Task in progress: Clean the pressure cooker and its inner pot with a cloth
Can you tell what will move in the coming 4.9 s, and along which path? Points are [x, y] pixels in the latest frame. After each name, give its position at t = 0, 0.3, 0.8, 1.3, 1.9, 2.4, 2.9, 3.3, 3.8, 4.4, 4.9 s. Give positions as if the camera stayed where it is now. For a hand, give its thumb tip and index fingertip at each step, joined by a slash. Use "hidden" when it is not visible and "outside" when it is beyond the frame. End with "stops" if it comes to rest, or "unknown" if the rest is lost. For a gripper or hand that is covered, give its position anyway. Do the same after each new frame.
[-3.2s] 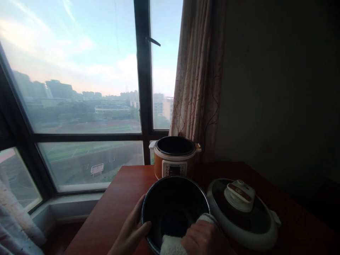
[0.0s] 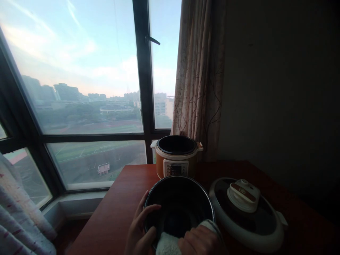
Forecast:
left hand: [152, 228]/[158, 210] [151, 216]/[160, 198] [150, 214]/[150, 201] [156, 228]/[160, 210] [151, 204]/[155, 194] unknown

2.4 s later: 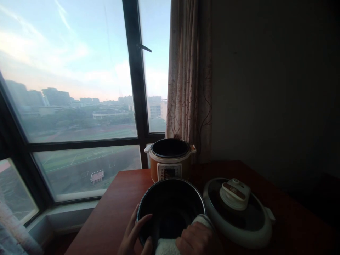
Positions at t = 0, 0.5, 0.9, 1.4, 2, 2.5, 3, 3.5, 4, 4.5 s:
white patterned cloth: [181, 242] [186, 238] [185, 238] [182, 240] [186, 237] [183, 237] [184, 236] [186, 235] [181, 238] [180, 237]
right hand: [186, 235]/[182, 251] [189, 235]/[189, 246] [190, 235]/[187, 248] [187, 234]/[184, 248] [185, 238]/[188, 248] [186, 235]/[185, 248] [187, 236]/[185, 243] [191, 237]/[189, 246] [187, 236]/[182, 245] [186, 235]/[179, 240]

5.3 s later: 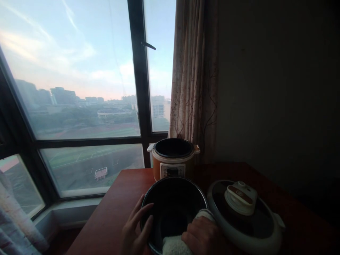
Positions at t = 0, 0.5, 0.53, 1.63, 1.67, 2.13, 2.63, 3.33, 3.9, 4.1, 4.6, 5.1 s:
white patterned cloth: [185, 237] [183, 241] [183, 241] [183, 239] [183, 239] [183, 241] [191, 236] [180, 241] [182, 245] [187, 243] [189, 240] [177, 244]
left hand: [152, 217]/[153, 206] [152, 232]/[151, 248] [152, 232]/[151, 248] [155, 232]/[154, 226] [155, 232]/[154, 226] [152, 234]/[150, 242] [148, 221]/[143, 227] unknown
right hand: [188, 233]/[188, 244] [185, 236]/[184, 245] [184, 236]/[183, 244] [184, 236]/[183, 245] [185, 236]/[183, 245] [186, 239]/[182, 244] [190, 244]/[191, 240] [185, 234]/[179, 247] [182, 249]/outside [185, 250]/[190, 251] [190, 235]/[191, 247] [183, 236]/[181, 253]

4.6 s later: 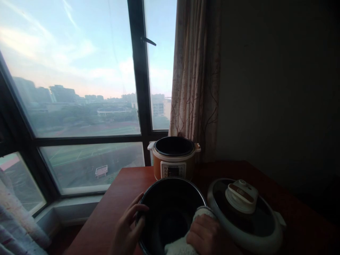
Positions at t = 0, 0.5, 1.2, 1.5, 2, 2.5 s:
white patterned cloth: [189, 237] [178, 241] [193, 232] [198, 228] [205, 222] [181, 206]
left hand: [146, 215]/[148, 214] [150, 229]/[149, 217] [147, 213]/[151, 199] [151, 218]/[154, 200] [192, 254]/[211, 226] [182, 208]/[186, 198]
right hand: [191, 233]/[191, 245] [184, 234]/[182, 250] outside/[192, 227] [224, 221]/[214, 202] [223, 216]/[215, 209] [210, 197]/[202, 186]

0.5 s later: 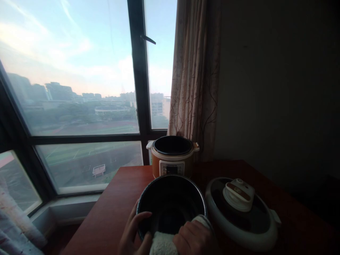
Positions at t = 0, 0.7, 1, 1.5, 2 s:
white patterned cloth: [176, 239] [192, 230] [196, 227] [203, 221] [180, 204]
left hand: [149, 227]/[148, 215] [146, 212]/[150, 197] [150, 217]/[153, 199] [191, 253]/[209, 225] [181, 206]/[185, 197]
right hand: [183, 232]/[180, 248] outside/[191, 226] [222, 220]/[213, 201] [221, 215]/[214, 208] [209, 196]/[201, 185]

